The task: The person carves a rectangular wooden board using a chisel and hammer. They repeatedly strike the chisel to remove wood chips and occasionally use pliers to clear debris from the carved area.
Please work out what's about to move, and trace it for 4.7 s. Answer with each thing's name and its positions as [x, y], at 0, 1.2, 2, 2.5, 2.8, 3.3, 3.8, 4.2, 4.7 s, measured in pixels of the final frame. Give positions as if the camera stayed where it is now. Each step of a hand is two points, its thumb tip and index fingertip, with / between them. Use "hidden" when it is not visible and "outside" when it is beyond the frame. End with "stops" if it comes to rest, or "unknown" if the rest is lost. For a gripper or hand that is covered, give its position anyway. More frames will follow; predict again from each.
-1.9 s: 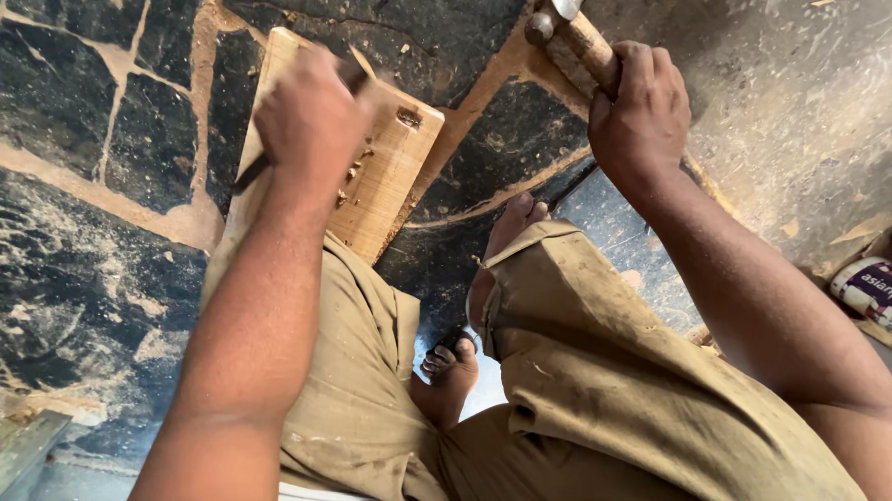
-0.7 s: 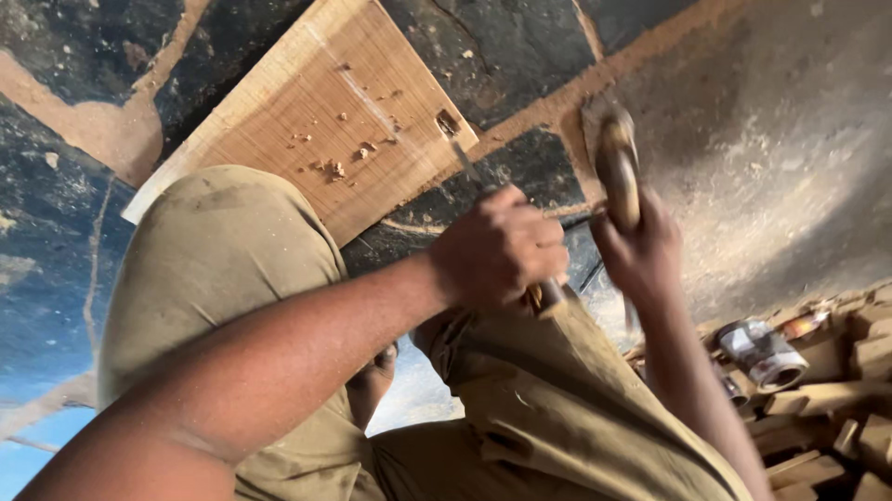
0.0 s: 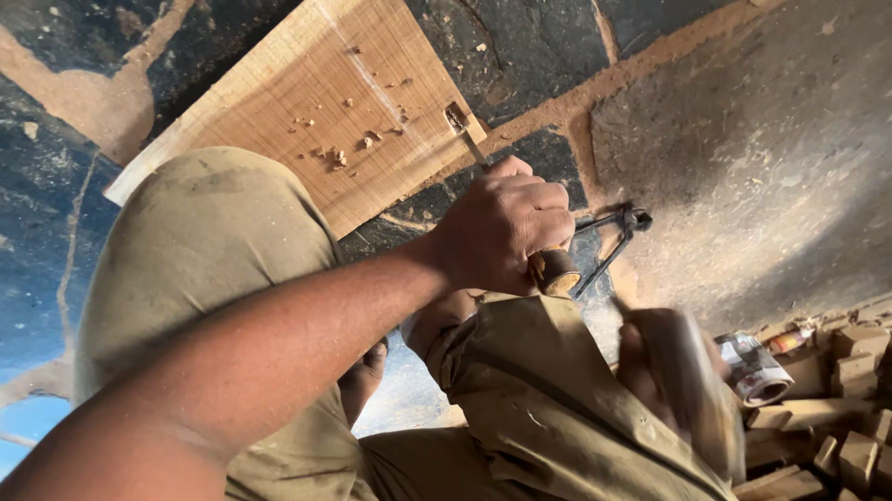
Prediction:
wooden-handled chisel: [510, 206] [515, 216] [510, 207] [515, 217] [519, 218] [522, 207] [520, 210] [510, 223] [523, 222]
ball-peen hammer: [676, 376] [662, 389] [638, 370] [647, 343] [645, 347] [633, 377] [639, 383] [654, 361] [667, 368]
left hand: [568, 266]/[546, 243] [564, 275]/[543, 256] [566, 258]/[532, 255] [553, 273]/[534, 273] [555, 278]/[540, 274] [577, 265]/[548, 250] [574, 267]/[554, 251] [558, 258]/[529, 269] [573, 271]/[546, 271]
right hand: [633, 335]/[631, 323] [612, 341]/[614, 331] [594, 332]/[593, 326] [595, 322]/[595, 329] [594, 323]/[590, 328] [605, 330]/[600, 335] [604, 327]/[602, 331] [610, 331]/[610, 337] [608, 322]/[611, 330]

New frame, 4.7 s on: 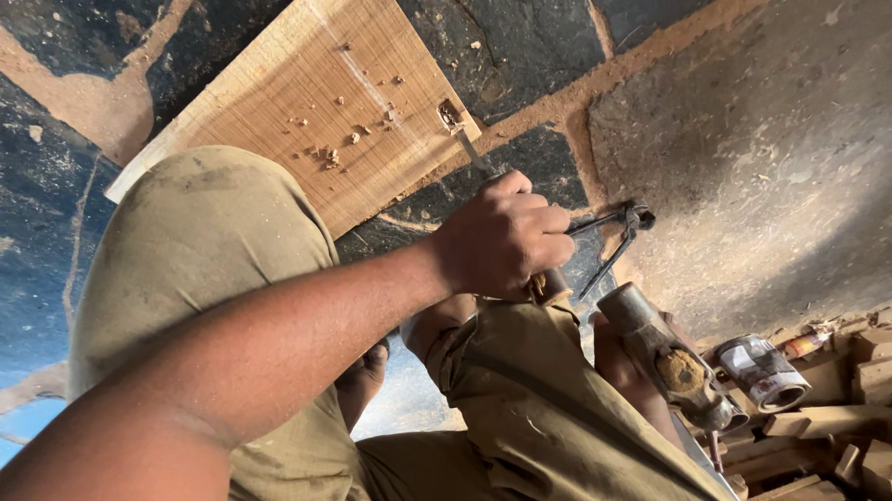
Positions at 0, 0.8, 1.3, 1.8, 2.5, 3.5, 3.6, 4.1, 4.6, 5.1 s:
wooden-handled chisel: [507, 212] [500, 196] [462, 199] [364, 88] [289, 98] [359, 92] [364, 79] [525, 83] [525, 97] [532, 97]
ball-peen hammer: [662, 358] [647, 384] [664, 325] [645, 199] [642, 200] [640, 209] [640, 209] [642, 209] [696, 284] [741, 311]
left hand: [559, 258]/[532, 259] [557, 253]/[526, 239] [517, 213]/[499, 216] [467, 105]/[436, 56] [381, 120]/[339, 88] [442, 100]/[424, 77] [440, 47]/[425, 48] [538, 131]/[548, 118] [526, 122]/[515, 129] [538, 126]/[531, 131]
right hand: [602, 313]/[604, 321] [597, 327]/[605, 332] [614, 305]/[622, 312] [630, 207]/[649, 198] [621, 197]/[655, 189] [567, 213]/[585, 223] [566, 216]/[581, 229] [620, 212]/[643, 212] [652, 283]/[660, 270] [714, 291]/[724, 289]

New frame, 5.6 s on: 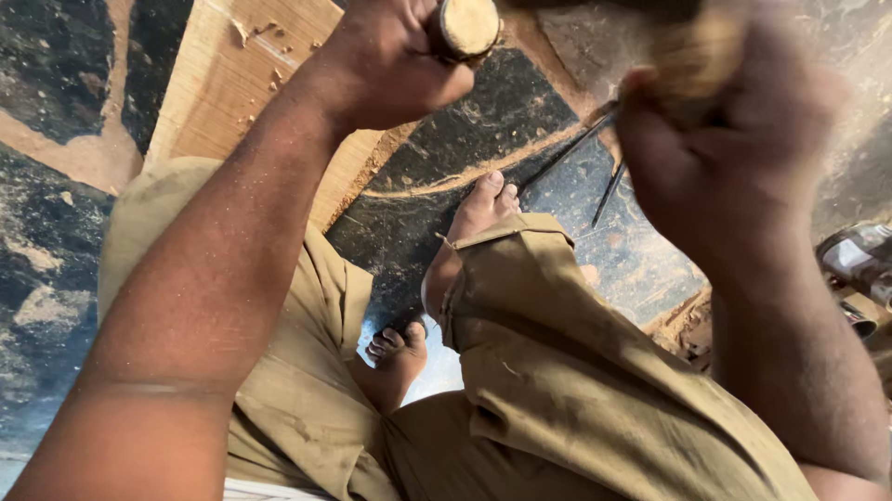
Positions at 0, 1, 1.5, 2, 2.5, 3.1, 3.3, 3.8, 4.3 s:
wooden-handled chisel: [449, 33] [481, 44] [466, 45] [404, 61] outside [294, 107] [328, 15] [492, 184] [475, 154]
ball-peen hammer: [690, 77] [648, 68] [709, 75] [711, 97] [712, 124] [684, 137] [681, 143] [679, 144] [665, 146]
left hand: [463, 68]/[476, 64] [477, 76]/[499, 42] [481, 74]/[490, 51] [484, 40]/[488, 41] [385, 39]/[386, 31] [369, 102]/[355, 87] [364, 36]/outside [553, 203]/[527, 224] [533, 188]/[527, 185]
right hand: [673, 97]/[696, 68] [649, 84]/[660, 58] [643, 86]/[655, 90] [665, 112]/[684, 100] [670, 123]/[691, 123] [645, 154]/[668, 144] [642, 158]/[664, 146] [638, 150]/[656, 143] [629, 162]/[649, 152]

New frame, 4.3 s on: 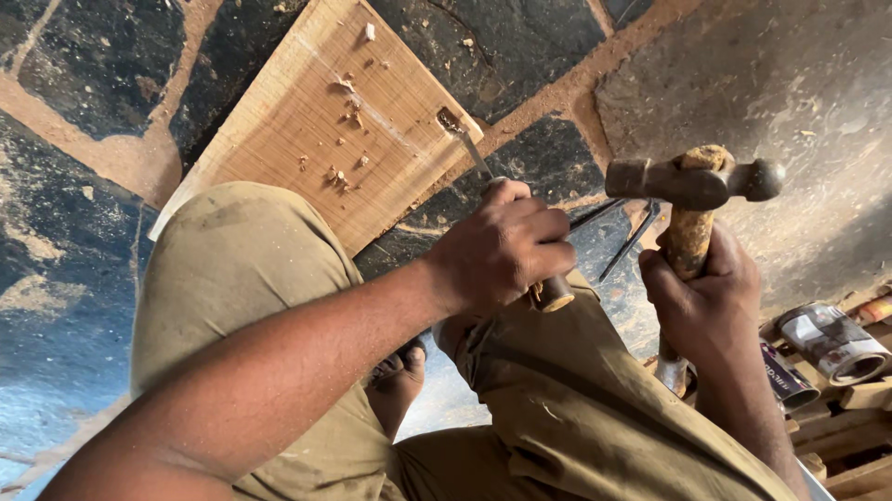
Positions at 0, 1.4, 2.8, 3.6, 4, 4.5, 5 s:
wooden-handled chisel: [513, 223] [501, 202] [495, 201] [333, 103] [335, 123] [333, 126] [319, 129]
ball-peen hammer: [686, 250] [689, 384] [633, 296] [668, 231] [719, 167] [710, 176] [710, 176]
left hand: [564, 268]/[559, 264] [563, 255]/[537, 240] [567, 240]/[544, 247] [449, 85]/[392, 57] [443, 103]/[387, 56] [448, 111]/[381, 57] [419, 108]/[370, 75]
right hand: [650, 255]/[669, 251] [659, 319]/[686, 334] [621, 305]/[650, 305] [642, 229]/[655, 220] [705, 178]/[734, 153] [623, 199]/[654, 217] [603, 198]/[643, 208]

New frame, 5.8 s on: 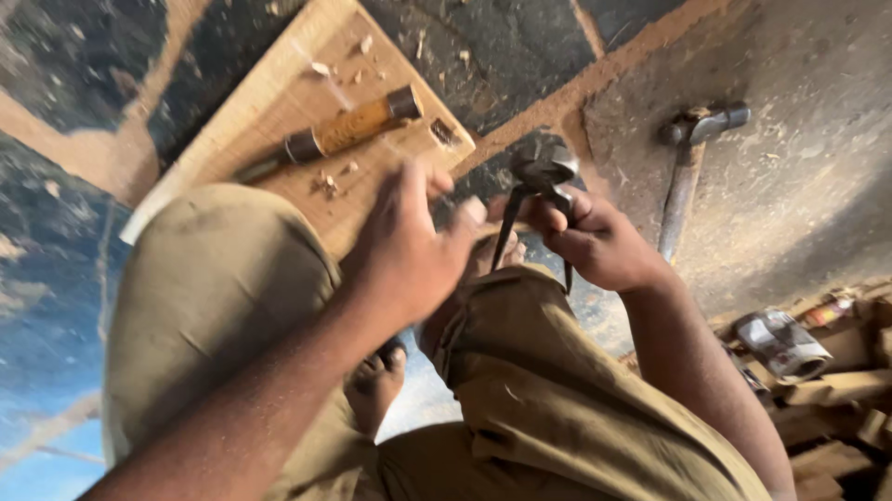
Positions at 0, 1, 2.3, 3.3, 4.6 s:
dark metal pincers: [539, 203] [485, 204] [473, 189] [456, 179] [441, 190]
left hand: [472, 211]/[438, 190] [458, 193]/[475, 211] [455, 186]/[473, 207] [497, 181]/[488, 216] [456, 179]/[453, 219]
right hand: [545, 239]/[544, 224] [496, 220]/[477, 221] [492, 207]/[481, 250] [487, 215]/[494, 250] [444, 258]/[441, 254]

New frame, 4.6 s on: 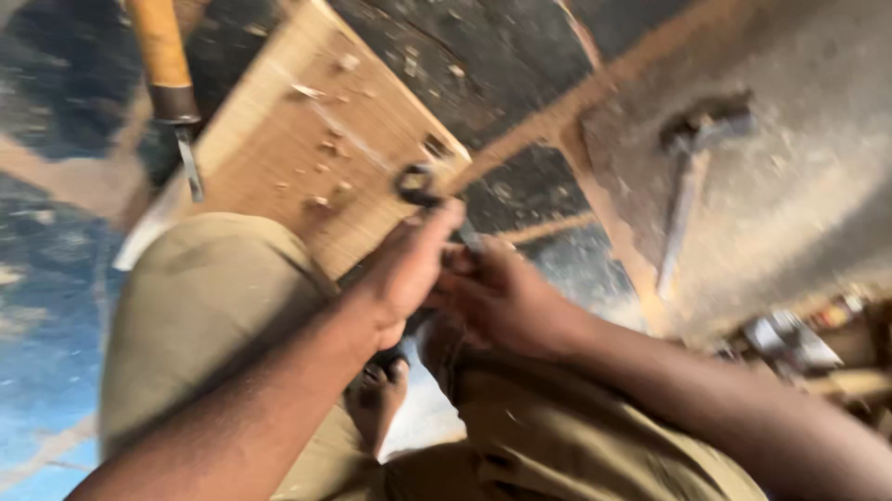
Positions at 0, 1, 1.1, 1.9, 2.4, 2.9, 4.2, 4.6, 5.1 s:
wooden-handled chisel: [169, 77] [169, 77] [169, 77] [169, 77] [169, 77] [169, 77] outside [84, 203] [152, 298]
ball-peen hammer: [689, 195] [689, 195] [689, 195] [689, 195] [689, 195] [689, 195] [689, 195] [689, 195] [692, 238]
dark metal pincers: [443, 220] [372, 205] [374, 182] [498, 194] [509, 216] [525, 240] hidden [645, 109] [645, 109]
left hand: [459, 198]/[457, 237] [402, 173]/[431, 186] [404, 179]/[427, 182] [482, 168]/[482, 138] [457, 214]/[463, 179] [463, 205]/[480, 169] outside [153, 204]/[93, 176] [260, 264]/[213, 241]
right hand: [448, 278]/[445, 272] [288, 241]/[332, 242] [320, 230]/[363, 233] [401, 196]/[438, 186] [401, 271]/[466, 282] [528, 350]/[494, 278] [594, 70]/[622, 70] [710, 180]/[775, 179] [674, 204]/[703, 190]

